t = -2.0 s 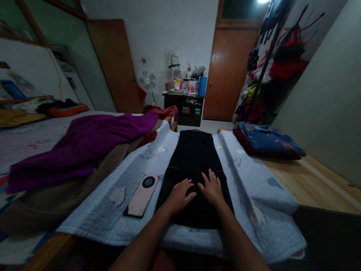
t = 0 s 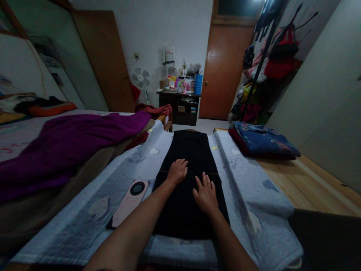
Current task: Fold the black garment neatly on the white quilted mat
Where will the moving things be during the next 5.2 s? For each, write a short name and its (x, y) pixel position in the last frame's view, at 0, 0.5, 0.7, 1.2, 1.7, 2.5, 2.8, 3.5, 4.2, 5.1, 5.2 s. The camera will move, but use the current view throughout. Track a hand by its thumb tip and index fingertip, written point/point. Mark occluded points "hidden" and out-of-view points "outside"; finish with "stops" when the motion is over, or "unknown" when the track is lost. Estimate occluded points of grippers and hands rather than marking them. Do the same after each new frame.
left hand: (187, 168)/(188, 162) (186, 187)/(186, 173) (182, 191)/(186, 179) (185, 199)/(188, 187) (184, 198)/(187, 189) (184, 198)/(186, 192) stops

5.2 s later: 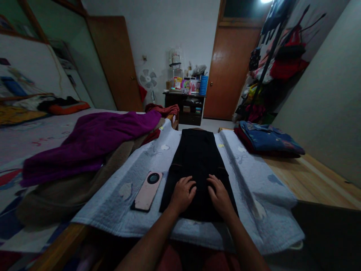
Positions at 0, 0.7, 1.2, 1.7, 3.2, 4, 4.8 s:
left hand: (195, 188)/(197, 183) (195, 191)/(199, 187) (194, 197)/(199, 192) (195, 199)/(200, 193) (195, 202)/(200, 195) (194, 205)/(199, 197) (198, 212)/(200, 198)
right hand: (211, 188)/(206, 180) (206, 191)/(202, 186) (206, 191)/(202, 190) (205, 199)/(203, 190) (203, 202)/(202, 188) (205, 218)/(203, 188) (207, 218)/(204, 189)

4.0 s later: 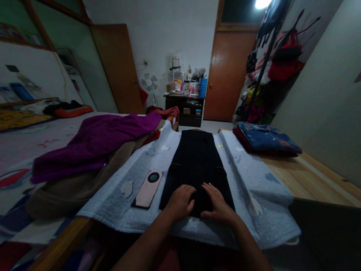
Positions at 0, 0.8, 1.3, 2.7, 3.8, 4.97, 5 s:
left hand: (192, 202)/(197, 194) (196, 208)/(198, 195) (193, 213)/(198, 195) (192, 205)/(198, 196) (193, 207)/(197, 194) (195, 205)/(199, 190) (196, 204)/(199, 190)
right hand: (203, 215)/(202, 187) (205, 215)/(202, 187) (206, 209)/(202, 187) (210, 211)/(202, 187) (207, 207)/(203, 206) (213, 199)/(201, 182) (213, 197)/(200, 182)

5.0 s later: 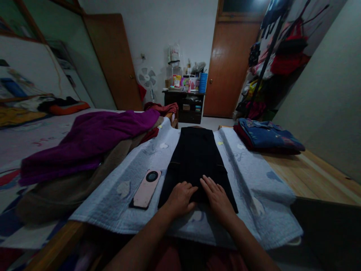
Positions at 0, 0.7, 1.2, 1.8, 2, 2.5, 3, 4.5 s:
left hand: (195, 205)/(199, 190) (195, 204)/(197, 192) (194, 203)/(197, 193) (194, 202)/(197, 192) (194, 201)/(196, 192) (193, 200)/(197, 192) (199, 167)/(203, 164) (211, 164)/(216, 159)
right hand: (213, 197)/(200, 181) (204, 198)/(199, 186) (206, 198)/(199, 187) (204, 197)/(199, 188) (204, 197)/(198, 188) (204, 194)/(198, 188) (207, 193)/(197, 186) (208, 188)/(200, 185)

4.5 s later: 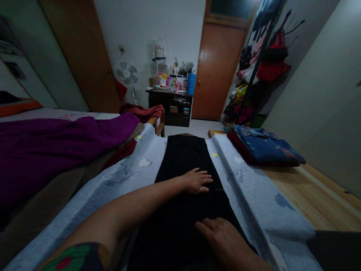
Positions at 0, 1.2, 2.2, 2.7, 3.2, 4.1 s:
black garment: (187, 197) (185, 162) (190, 156) (187, 156) (190, 143) (186, 149)
right hand: (209, 241)/(197, 234) (206, 166)/(200, 155) (194, 137)/(194, 134) unknown

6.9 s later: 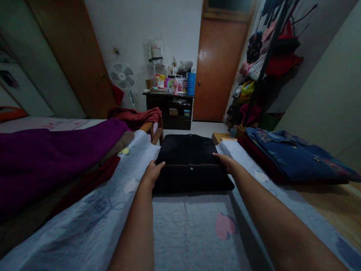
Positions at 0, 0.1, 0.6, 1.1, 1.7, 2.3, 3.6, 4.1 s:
black garment: (191, 163) (192, 163) (191, 163) (195, 165) outside outside outside outside
left hand: (165, 162)/(162, 161) (167, 162)/(164, 160) (170, 154)/(171, 156) (168, 155)/(172, 156) (153, 261)/(160, 223) outside/(141, 248) (222, 242)/(213, 211) (226, 245)/(212, 211)

